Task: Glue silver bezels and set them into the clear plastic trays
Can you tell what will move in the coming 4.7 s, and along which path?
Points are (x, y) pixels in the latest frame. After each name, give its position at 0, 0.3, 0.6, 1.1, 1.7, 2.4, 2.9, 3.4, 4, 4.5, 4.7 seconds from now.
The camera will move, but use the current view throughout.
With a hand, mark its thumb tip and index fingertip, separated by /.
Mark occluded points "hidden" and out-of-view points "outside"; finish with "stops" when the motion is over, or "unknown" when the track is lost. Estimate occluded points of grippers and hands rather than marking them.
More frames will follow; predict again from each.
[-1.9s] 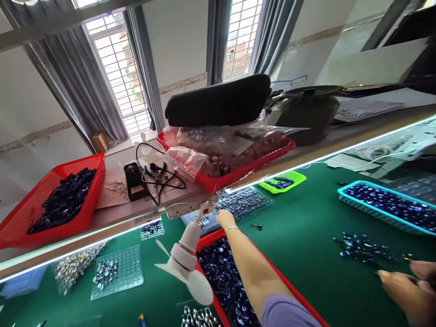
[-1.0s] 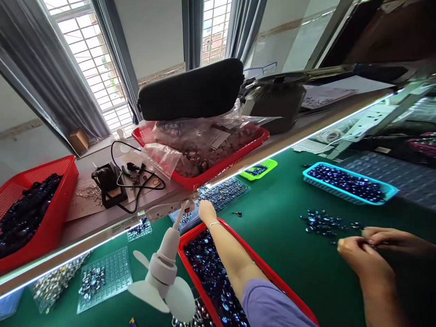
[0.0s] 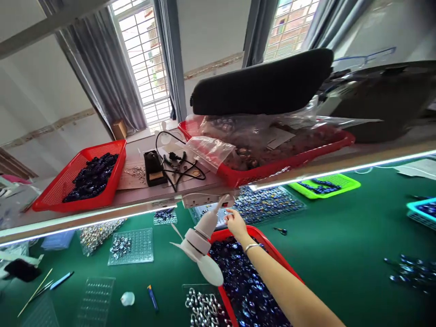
clear plastic tray with loose bezels: hidden (180, 269) (163, 313) outside outside outside (143, 312) (123, 283) (133, 297) (128, 298) (128, 303)
handful of silver bezels: hidden hidden hidden hidden (157, 309) (169, 294) (159, 295) outside (165, 320) (163, 316) (163, 320)
right hand: (224, 211)/(224, 212) (206, 274)/(204, 271) (194, 324)/(192, 314) outside (150, 312)/(152, 307) (168, 290)/(170, 285) (159, 275)/(162, 284) (145, 300)/(148, 302) (150, 295)/(157, 302) (149, 293)/(155, 299) (148, 296)/(154, 304)

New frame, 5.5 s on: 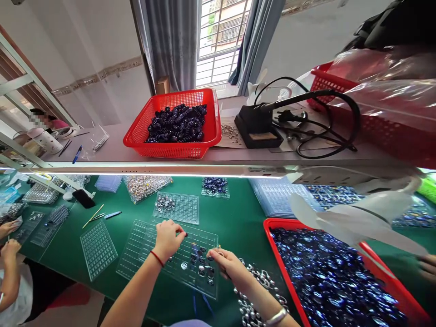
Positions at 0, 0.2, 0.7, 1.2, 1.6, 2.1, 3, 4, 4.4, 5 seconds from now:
clear plastic tray with loose bezels: (185, 257) (186, 247) (220, 226) (213, 217) (216, 215) (206, 214) (185, 198) (203, 205) stops
clear plastic tray partly filled with silver bezels: (176, 207) (176, 207) (179, 206) (180, 208) (182, 209) (180, 207) (182, 199) (202, 207) stops
handful of silver bezels: hidden hidden hidden (247, 234) (251, 232) (239, 227) hidden (227, 266) (223, 274) hidden
left hand: (189, 234)/(186, 235) (162, 217)/(161, 215) (173, 207)/(167, 203) (179, 211)/(178, 205) (186, 215)/(187, 205) (178, 208)/(179, 203) (164, 197)/(163, 197) (226, 256)/(229, 257) (225, 265)/(230, 268) unknown
right hand: (208, 250)/(209, 259) (212, 239)/(213, 248) (247, 229)/(246, 237) (235, 217)/(236, 226) (239, 214)/(240, 223) (227, 211)/(227, 219) (208, 202)/(207, 205) (247, 273)/(242, 270) (322, 297)/(321, 286) (322, 308)/(319, 294)

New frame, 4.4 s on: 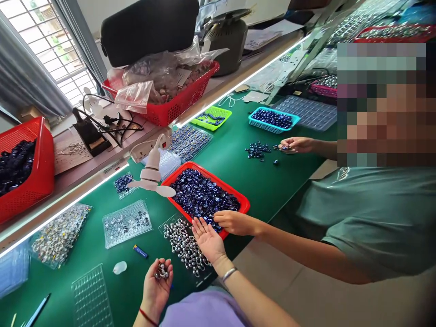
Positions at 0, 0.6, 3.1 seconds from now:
empty clear plastic tray: (92, 298) (92, 298) outside
right hand: (206, 225)/(201, 219) (210, 230)/(204, 224) outside

